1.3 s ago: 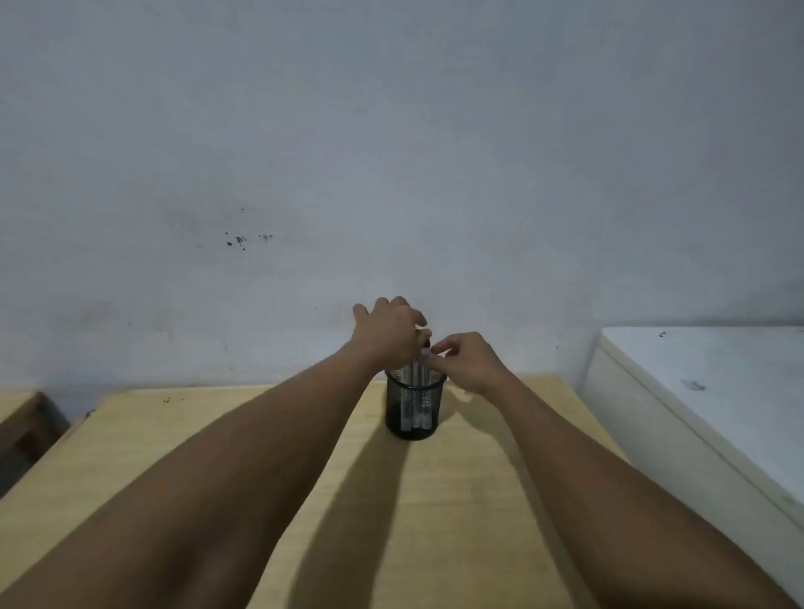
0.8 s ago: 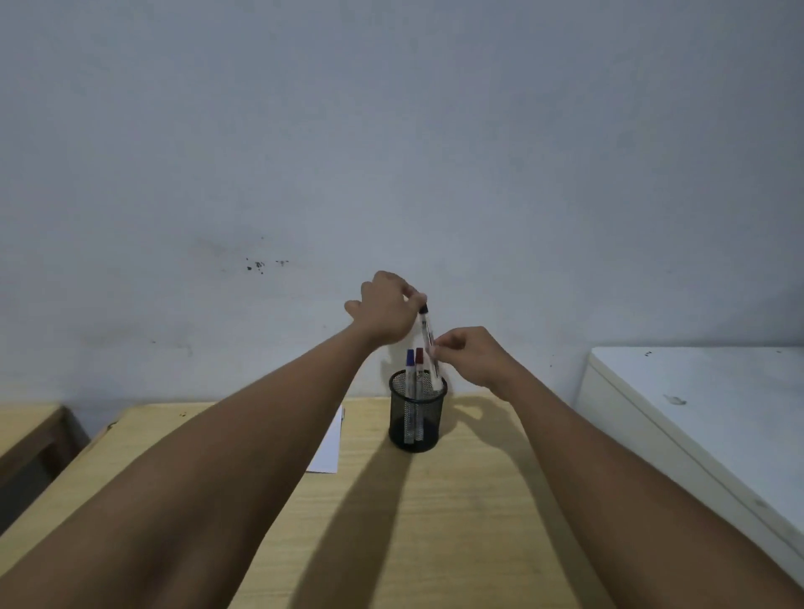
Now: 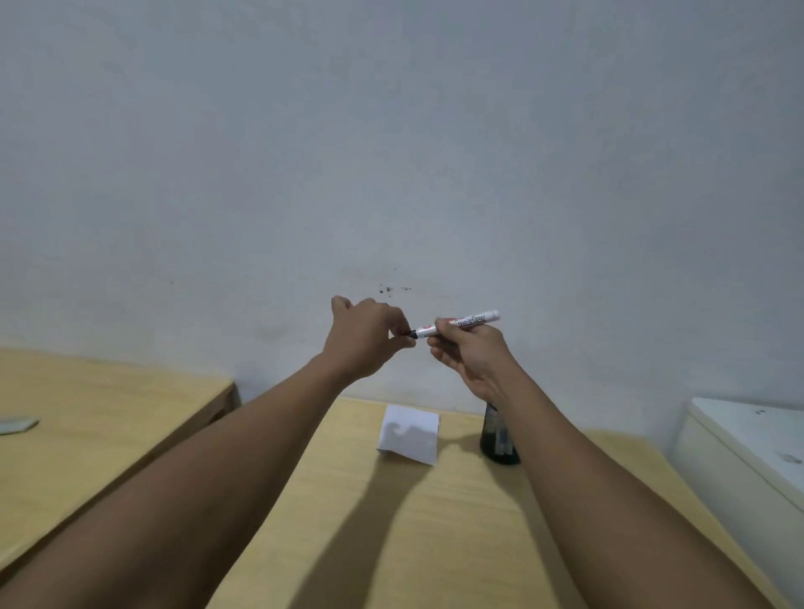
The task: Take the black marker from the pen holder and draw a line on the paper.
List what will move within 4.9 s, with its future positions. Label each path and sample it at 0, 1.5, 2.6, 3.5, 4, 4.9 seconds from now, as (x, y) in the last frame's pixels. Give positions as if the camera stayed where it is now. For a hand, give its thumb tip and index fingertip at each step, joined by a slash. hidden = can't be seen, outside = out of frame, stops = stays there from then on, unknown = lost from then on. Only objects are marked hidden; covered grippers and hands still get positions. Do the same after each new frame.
black marker: (455, 324) (417, 387) (421, 390) (421, 392) (424, 389) (531, 315)
black marker cap: (410, 334) (386, 431) (383, 431) (384, 432) (383, 432) (460, 330)
left hand: (415, 331)/(407, 327) (383, 429)/(386, 433) (383, 430)/(388, 426) (384, 430)/(387, 429) (383, 431)/(388, 428) (462, 335)/(464, 331)
right hand: (436, 323)/(434, 325) (389, 395)/(393, 396) (396, 393)/(400, 405) (394, 395)/(397, 404) (396, 394)/(399, 403) (493, 316)/(488, 324)

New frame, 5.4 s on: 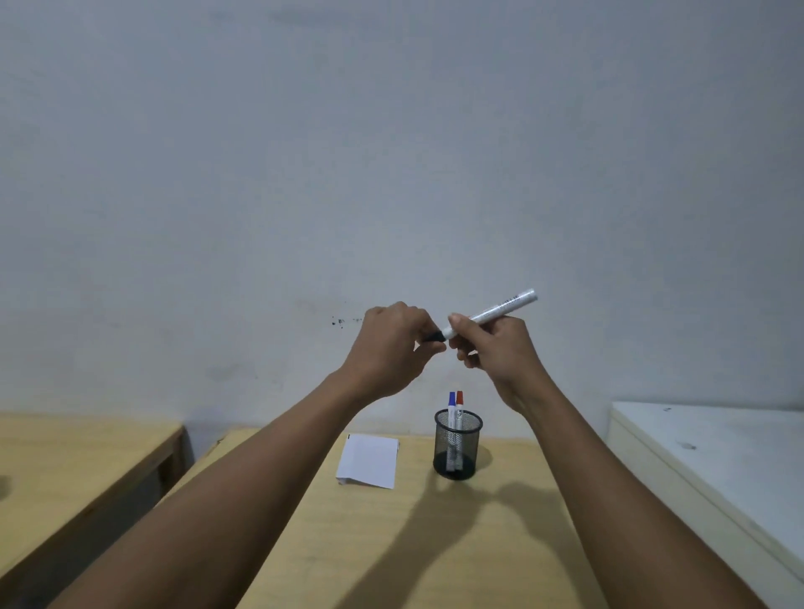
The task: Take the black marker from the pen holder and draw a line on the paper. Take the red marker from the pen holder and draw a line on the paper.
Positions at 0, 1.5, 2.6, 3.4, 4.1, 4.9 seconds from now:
black marker: (490, 314) (470, 421) (463, 428) stops
red marker: (459, 429) (459, 429) (454, 331) (433, 328) (390, 397) (371, 403)
black marker cap: (435, 337) (470, 390) (459, 396) stops
red marker cap: (460, 397) (459, 398) (440, 310) (386, 341) (350, 444) (350, 465)
left hand: (441, 341)/(436, 337) (457, 385)/(454, 392) (441, 303)/(449, 312) (380, 341)/(368, 354) (348, 441)/(353, 441) (346, 459)/(353, 465)
right hand: (454, 316)/(447, 333) (468, 399)/(466, 381) (460, 348)/(465, 341) (399, 332)/(399, 332) (363, 401)/(368, 406) (346, 408)/(348, 417)

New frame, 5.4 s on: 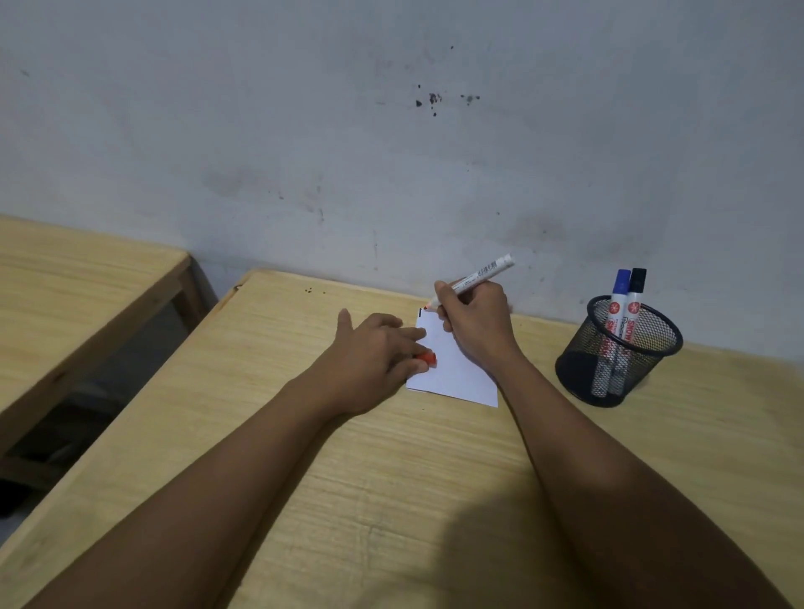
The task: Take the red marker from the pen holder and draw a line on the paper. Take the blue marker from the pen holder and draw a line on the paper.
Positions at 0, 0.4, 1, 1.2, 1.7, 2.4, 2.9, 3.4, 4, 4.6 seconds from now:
red marker: (472, 280) (468, 280) (468, 281) (473, 279) (582, 251) outside outside (764, 263) (657, 315) (624, 334)
blue marker: (612, 331) (612, 331) (612, 331) (612, 331) (612, 331) (612, 331) (612, 331) (612, 331) (612, 331) (631, 291)
red marker cap: (427, 359) (428, 359) (429, 359) (429, 360) (436, 349) outside outside outside (672, 259) (629, 280)
blue marker cap: (622, 281) (622, 281) (622, 281) (622, 281) (622, 281) (622, 281) (622, 281) (622, 281) (622, 281) (633, 226)
left hand: (425, 357)/(434, 357) (425, 358)/(434, 353) (425, 358)/(434, 355) (426, 358)/(433, 355) (431, 345)/(443, 341) outside outside outside/(763, 179) (638, 286)/(619, 249) (650, 232)/(638, 218)
right hand: (441, 282)/(438, 304) (438, 282)/(436, 299) (435, 287)/(433, 300) (439, 286)/(436, 299) (529, 253)/(525, 258) outside outside (777, 232)/outside (664, 293)/(672, 234) (708, 247)/(727, 204)

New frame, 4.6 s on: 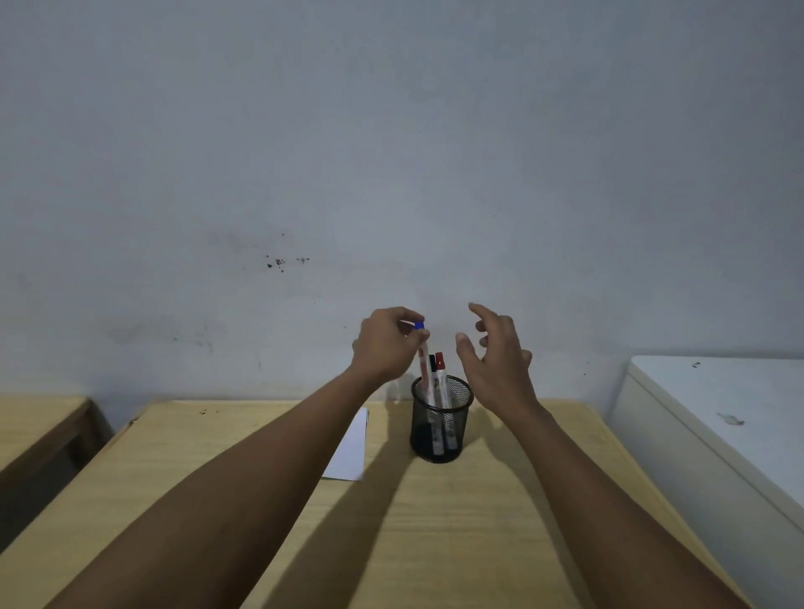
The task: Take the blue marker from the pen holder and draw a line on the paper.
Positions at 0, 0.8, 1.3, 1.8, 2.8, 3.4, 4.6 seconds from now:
blue marker: (426, 369) (421, 276) (371, 301) (346, 341) (338, 378) stops
blue marker cap: (418, 326) (352, 292) (306, 318) (263, 393) (303, 447) stops
left hand: (428, 329)/(423, 321) (366, 310)/(350, 292) (300, 318)/(285, 336) (258, 391)/(246, 413) (298, 446)/(309, 449) stops
right hand: (459, 334)/(466, 306) (381, 267)/(374, 285) (331, 297)/(323, 310) (316, 351)/(311, 360) (311, 393)/(317, 400) stops

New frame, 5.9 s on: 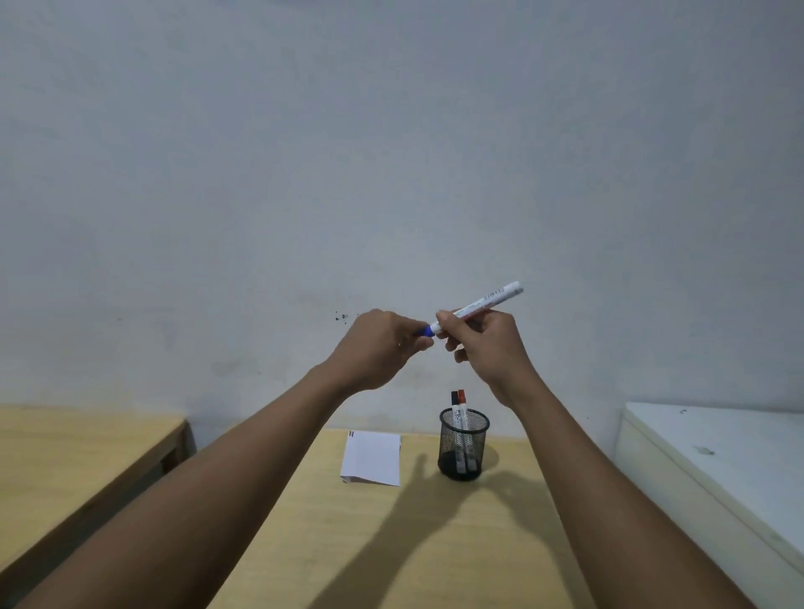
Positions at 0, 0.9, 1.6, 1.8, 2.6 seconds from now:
blue marker: (476, 308) (480, 321) (461, 371) (475, 384) (469, 426)
blue marker cap: (426, 331) (439, 319) (456, 339) (475, 357) (469, 397)
left hand: (428, 334)/(428, 338) (451, 319)/(445, 314) (461, 342)/(455, 347) (461, 391)/(444, 371) (462, 425)/(454, 406)
right hand: (441, 312)/(436, 324) (477, 307)/(469, 321) (457, 365)/(462, 360) (474, 376)/(478, 340) (471, 402)/(470, 379)

